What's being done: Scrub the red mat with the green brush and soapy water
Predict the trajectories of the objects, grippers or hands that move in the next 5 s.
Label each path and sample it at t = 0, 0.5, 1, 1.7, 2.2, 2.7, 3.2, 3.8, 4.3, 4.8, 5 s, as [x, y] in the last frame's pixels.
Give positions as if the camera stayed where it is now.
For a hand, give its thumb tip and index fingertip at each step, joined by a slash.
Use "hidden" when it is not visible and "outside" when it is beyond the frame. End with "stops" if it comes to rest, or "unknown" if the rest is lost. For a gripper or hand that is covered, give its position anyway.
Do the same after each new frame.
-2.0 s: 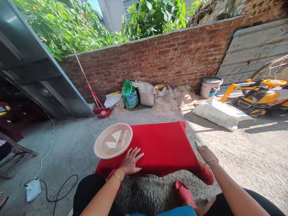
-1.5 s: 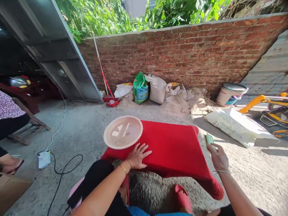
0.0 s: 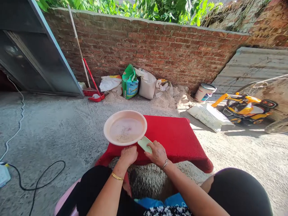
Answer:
light green scrub brush: [145, 145] [149, 143] [150, 138] [170, 143] [212, 153] [164, 155] [196, 159] [193, 162] [172, 145] [204, 150] [208, 151]
left hand: [136, 151]/[136, 152] [138, 151]/[136, 152] [139, 150]/[138, 151] [145, 146]/[143, 147] [145, 145]/[145, 146] [146, 144]/[145, 145] [146, 144]/[145, 146] [146, 145]/[145, 146] [148, 143]/[148, 145] [151, 145]/[151, 146] [151, 144]/[151, 146]
right hand: [147, 152]/[148, 146] [148, 149]/[152, 144] [149, 141]/[152, 139] [170, 149]/[173, 146] [208, 155]/[213, 156] [165, 165]/[167, 159] [195, 165]/[198, 160] [202, 168]/[195, 162] [172, 153]/[174, 147] [201, 153]/[205, 151] [206, 156]/[210, 154]

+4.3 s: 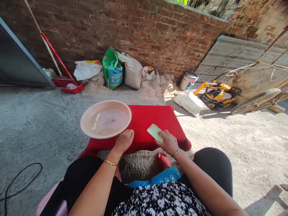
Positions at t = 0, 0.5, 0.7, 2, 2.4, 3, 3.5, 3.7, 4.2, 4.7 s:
light green scrub brush: [156, 133] [184, 133] [187, 133] [155, 123] [180, 122] [163, 118] [173, 124] [169, 123] [169, 125] [171, 126]
left hand: [132, 134]/[133, 135] [136, 134]/[136, 136] [136, 134]/[136, 136] [134, 138]/[134, 139] [137, 140]/[137, 143] [139, 141]/[138, 143] [143, 144]/[138, 131] [146, 146]/[141, 131] [146, 142]/[139, 129] [147, 136]/[141, 124]
right hand: [156, 140]/[158, 134] [181, 136]/[185, 134] [185, 138]/[188, 136] [155, 128]/[157, 124] [178, 125]/[181, 124] [162, 122]/[165, 120] [171, 127]/[174, 125] [168, 127]/[170, 125] [168, 129]/[170, 126] [170, 130]/[172, 127]

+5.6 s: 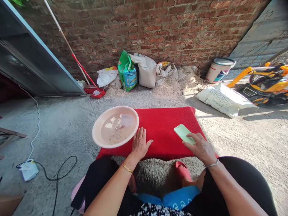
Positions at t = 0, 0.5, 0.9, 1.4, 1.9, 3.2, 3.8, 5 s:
light green scrub brush: [184, 134] [184, 135] [183, 135] [182, 136] [183, 136] [172, 131] [185, 128] [181, 128]
left hand: [151, 140]/[145, 130] [161, 139]/[155, 127] [164, 141]/[158, 128] [162, 135]/[155, 124] [166, 135]/[160, 125] [139, 151]/[139, 149] [151, 156]/[148, 141] [155, 158]/[158, 142]
right hand: [184, 141]/[186, 137] [184, 141]/[187, 137] [182, 141]/[185, 137] [182, 142]/[185, 137] [182, 141]/[185, 137] [170, 136]/[176, 134] [180, 131]/[187, 129] [182, 133]/[183, 129]

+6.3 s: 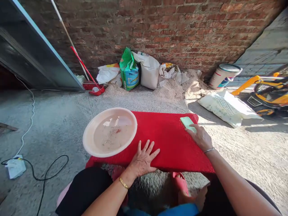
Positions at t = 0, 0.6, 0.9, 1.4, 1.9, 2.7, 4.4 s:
light green scrub brush: [188, 125] [151, 119] [203, 122] [142, 112] [176, 110] [177, 180] [169, 144]
left hand: [157, 170]/[160, 150] [158, 171]/[160, 150] [158, 170]/[160, 150] [158, 171]/[159, 151] [155, 169]/[159, 150] [174, 187]/[166, 156] [173, 150]/[165, 143]
right hand: [187, 128]/[190, 126] [150, 124]/[153, 119] [199, 125]/[205, 125] [140, 115]/[144, 113] [174, 112]/[178, 111] [186, 188]/[182, 182] unknown

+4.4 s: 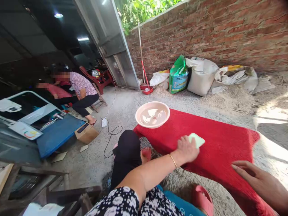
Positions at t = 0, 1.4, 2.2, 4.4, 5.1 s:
light green scrub brush: [195, 141] [189, 139] [193, 164] [173, 165] [169, 175]
left hand: [198, 147]/[192, 139] [192, 148]/[187, 137] [190, 171]/[189, 157] [163, 176]/[167, 175] [159, 148]/[162, 148]

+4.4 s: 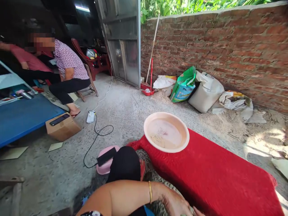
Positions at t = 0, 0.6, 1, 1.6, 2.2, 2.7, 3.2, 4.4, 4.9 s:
light green scrub brush: [193, 211] outside [174, 182] outside [198, 190] [215, 203] outside outside [211, 176]
left hand: outside [178, 186]/[180, 185] [160, 154]/[163, 157] [166, 160]/[165, 157] [180, 175]/[182, 163] [175, 178]/[183, 158] [175, 176]/[183, 158] [175, 174]/[183, 159] [175, 174]/[183, 161]

